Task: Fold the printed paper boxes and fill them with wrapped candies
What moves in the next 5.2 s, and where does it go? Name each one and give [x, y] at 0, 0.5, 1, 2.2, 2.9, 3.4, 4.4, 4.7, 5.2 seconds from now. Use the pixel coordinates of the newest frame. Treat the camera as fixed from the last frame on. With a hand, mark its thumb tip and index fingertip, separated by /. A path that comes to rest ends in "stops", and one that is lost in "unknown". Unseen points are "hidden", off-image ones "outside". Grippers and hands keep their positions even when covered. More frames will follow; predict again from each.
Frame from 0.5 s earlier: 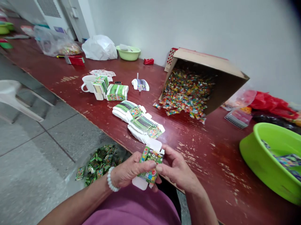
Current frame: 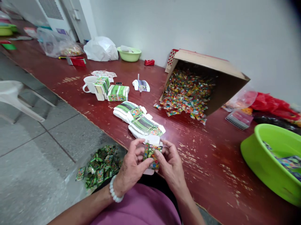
green printed paper box: [152, 156] [149, 169] [146, 169] [144, 159] [109, 174] [129, 141] [140, 149] [142, 150] [139, 150]
colorful wrapped candy: [158, 107] [158, 107] [158, 107] [158, 107] [160, 109] [160, 136] [158, 150] [156, 154] [157, 153]
left hand: [154, 159]/[146, 142] [152, 161]/[149, 155] [149, 151]/[157, 155] [148, 151]/[151, 146] [105, 178]/[116, 167] [138, 140]/[136, 137] [152, 150]/[147, 144] [154, 152]/[150, 144] [151, 150]/[148, 143]
right hand: [157, 150]/[157, 143] [157, 153]/[156, 156] [157, 154]/[154, 154] [155, 135]/[153, 136] [158, 112]/[159, 111] [162, 138]/[161, 139] [162, 152]/[160, 148] [159, 153]/[156, 150] [163, 154]/[161, 152]

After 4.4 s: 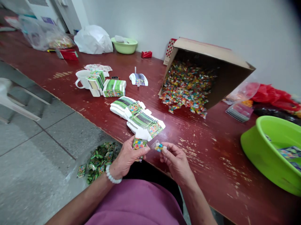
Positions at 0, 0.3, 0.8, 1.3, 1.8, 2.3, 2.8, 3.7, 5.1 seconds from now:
green printed paper box: [140, 147] [142, 147] [139, 148] [147, 159] [142, 157] [142, 160] [143, 163] [142, 164] [102, 150]
colorful wrapped candy: [159, 147] [156, 151] [158, 151] [157, 155] hidden hidden hidden hidden hidden
left hand: [152, 147]/[147, 141] [154, 149]/[150, 141] [151, 147]/[147, 140] [156, 170]/[156, 161] [143, 139]/[153, 149] [147, 145]/[151, 145] [147, 143]/[155, 142] [149, 148]/[157, 147] [113, 146]/[113, 140]
right hand: [163, 149]/[161, 145] [160, 151]/[156, 147] [163, 151]/[162, 148] [161, 153]/[159, 151] [162, 150]/[160, 148] [153, 155]/[151, 154] [152, 154]/[152, 150] [150, 158]/[148, 158] [153, 142]/[158, 131]

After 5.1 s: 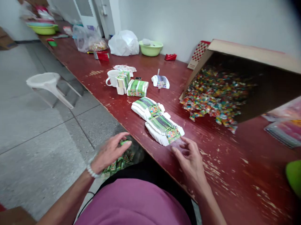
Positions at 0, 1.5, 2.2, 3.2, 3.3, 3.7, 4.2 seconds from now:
green printed paper box: [171, 134] [169, 172] [164, 164] [168, 171] [167, 171] [167, 171] [166, 175]
left hand: [134, 142]/[134, 137] [169, 191]/[183, 186] [177, 170]/[173, 173] [171, 160]/[171, 157] [172, 162]/[173, 159] [171, 160]/[169, 156] [173, 164]/[170, 156]
right hand: [173, 148]/[179, 137] [179, 156]/[175, 154] [171, 159]/[167, 159] [178, 157]/[177, 156] [178, 158]/[178, 151] [178, 156]/[177, 156] [176, 159]/[175, 159]

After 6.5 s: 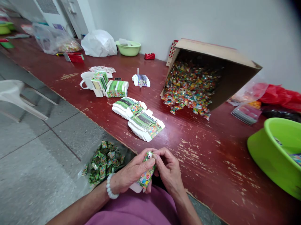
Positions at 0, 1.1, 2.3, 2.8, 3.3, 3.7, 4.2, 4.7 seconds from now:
green printed paper box: [146, 172] [147, 172] [144, 159] [137, 164] [128, 163] [121, 163] [136, 155] [136, 155]
colorful wrapped candy: [173, 111] [173, 111] [173, 111] [176, 110] [179, 131] [173, 137] [151, 151] [154, 148]
left hand: [156, 157]/[157, 151] [160, 175]/[160, 154] [151, 148]/[153, 144] [144, 160]/[145, 153] unknown
right hand: [154, 154]/[153, 159] [155, 156]/[156, 161] [168, 124]/[167, 123] [175, 110]/[174, 110] [183, 129]/[182, 129] [178, 134]/[177, 135] [157, 147]/[156, 149] [160, 146]/[160, 146]

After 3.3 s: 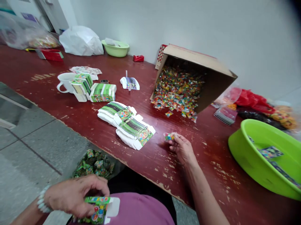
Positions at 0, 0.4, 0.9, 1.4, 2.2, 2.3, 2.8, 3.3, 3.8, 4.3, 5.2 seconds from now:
green printed paper box: [116, 181] [108, 182] [125, 171] [125, 171] [132, 177] [132, 177] [132, 180] [128, 188] [128, 186] [126, 184] [126, 183]
colorful wrapped candy: [169, 137] [164, 145] [141, 164] [144, 161] [145, 162] [144, 163] hidden hidden hidden hidden hidden
right hand: [174, 135]/[172, 135] [169, 142]/[168, 142] [148, 159]/[147, 160] [151, 158]/[151, 157] [151, 157]/[151, 157] [151, 157]/[151, 157] [142, 170]/[140, 170] [145, 167]/[142, 168] [140, 173]/[138, 175] [139, 173]/[137, 169] [139, 173]/[136, 171]

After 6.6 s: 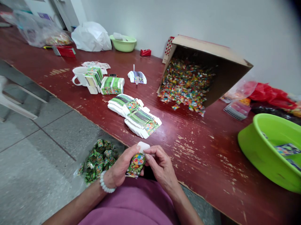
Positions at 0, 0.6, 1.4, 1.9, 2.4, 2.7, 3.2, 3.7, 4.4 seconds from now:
green printed paper box: [136, 163] [137, 165] [137, 165] [137, 165] [137, 166] [137, 166] [138, 167] [136, 167] [130, 166]
left hand: [142, 146]/[149, 150] [143, 147]/[149, 151] [143, 147]/[149, 152] [142, 148]/[149, 152] [142, 148]/[149, 153] [143, 148]/[149, 152] [143, 149]/[150, 154] [141, 149]/[147, 153] [135, 148]/[141, 153]
right hand: [147, 154]/[144, 155] [147, 156]/[145, 156] [147, 156]/[145, 156] [147, 156]/[144, 157] [147, 157]/[144, 157] [147, 156]/[144, 157] [148, 156]/[146, 157] [146, 158]/[146, 156] [138, 156]/[143, 151]

